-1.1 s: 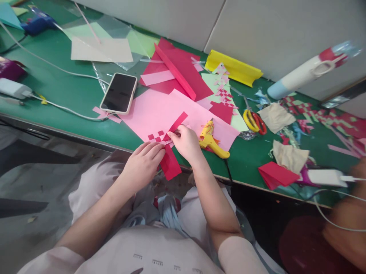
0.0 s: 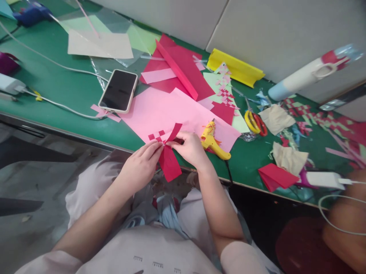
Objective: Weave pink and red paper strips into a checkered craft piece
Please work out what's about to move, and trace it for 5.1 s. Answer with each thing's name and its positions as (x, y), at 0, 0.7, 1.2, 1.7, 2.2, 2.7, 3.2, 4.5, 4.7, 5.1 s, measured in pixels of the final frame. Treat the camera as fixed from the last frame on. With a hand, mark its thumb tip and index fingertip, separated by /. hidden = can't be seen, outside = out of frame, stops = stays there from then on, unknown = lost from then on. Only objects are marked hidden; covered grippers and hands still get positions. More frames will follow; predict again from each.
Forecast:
right hand: (168, 142)/(167, 144) (168, 143)/(166, 145) (168, 146)/(167, 148) (175, 146)/(165, 150) (178, 151)/(166, 154) (177, 153)/(166, 153) (185, 150)/(174, 154) (174, 178)/(176, 159) (178, 176)/(179, 162) (185, 147)/(183, 148)

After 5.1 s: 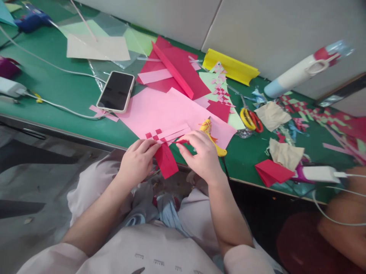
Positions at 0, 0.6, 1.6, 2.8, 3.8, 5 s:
right hand: (180, 144)/(178, 145) (175, 118)/(177, 120) (162, 141)/(165, 140) (164, 140)/(165, 139) (168, 142)/(166, 144) (165, 140)/(165, 144)

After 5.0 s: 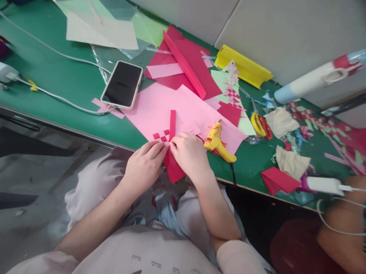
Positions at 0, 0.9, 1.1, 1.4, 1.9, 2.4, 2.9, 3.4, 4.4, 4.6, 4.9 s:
right hand: (173, 142)/(172, 146) (173, 142)/(173, 147) (174, 142)/(173, 146) (173, 141)/(172, 145) (174, 141)/(173, 145) (174, 142)/(171, 145) (175, 140)/(174, 143) (173, 143)/(173, 142) (185, 138)/(183, 140) (190, 142)/(190, 143) (184, 173)/(186, 176)

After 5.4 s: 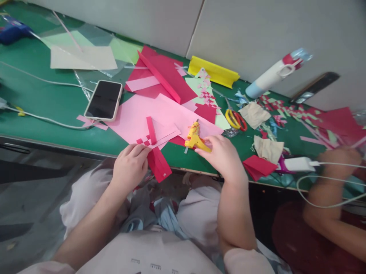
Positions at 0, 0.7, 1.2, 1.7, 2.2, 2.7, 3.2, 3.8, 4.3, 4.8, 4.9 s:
yellow hot glue gun: (195, 139) (195, 137) (179, 148) (177, 149) (176, 149) (176, 149) (178, 149) stops
right hand: (197, 149)/(202, 141) (196, 145)/(200, 140) (183, 154)/(178, 159) (181, 155)/(179, 163) (180, 154)/(181, 164) (180, 155)/(184, 166) (182, 154)/(185, 167) (187, 151)/(182, 161) (184, 153)/(186, 165) (181, 154)/(180, 163) (184, 153)/(180, 161)

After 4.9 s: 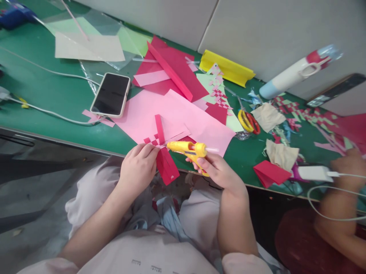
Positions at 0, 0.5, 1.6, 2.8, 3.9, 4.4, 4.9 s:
yellow hot glue gun: (192, 151) (217, 136) (207, 142) stops
right hand: (197, 157)/(190, 164) (218, 148)/(209, 148) (166, 132)/(170, 142) (169, 153)/(165, 152) (169, 153)/(166, 155) stops

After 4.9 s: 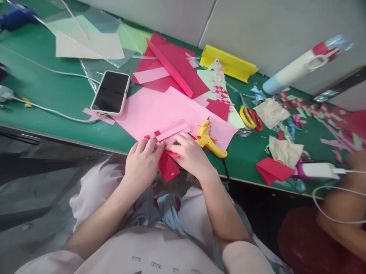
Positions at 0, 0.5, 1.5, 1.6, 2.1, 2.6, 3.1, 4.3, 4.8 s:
left hand: (157, 154)/(164, 143) (157, 154)/(164, 142) (156, 154)/(163, 141) (156, 155)/(163, 141) (154, 156)/(162, 143) (155, 156)/(162, 142) (150, 153)/(161, 137) (145, 155)/(159, 148) (144, 155)/(157, 149)
right hand: (170, 150)/(166, 153) (172, 152)/(166, 153) (177, 162)/(172, 162) (177, 162)/(171, 162) (176, 162)/(172, 163) (176, 161)/(172, 163) (175, 161)/(172, 163) (174, 137)/(171, 132) (169, 139)/(173, 133)

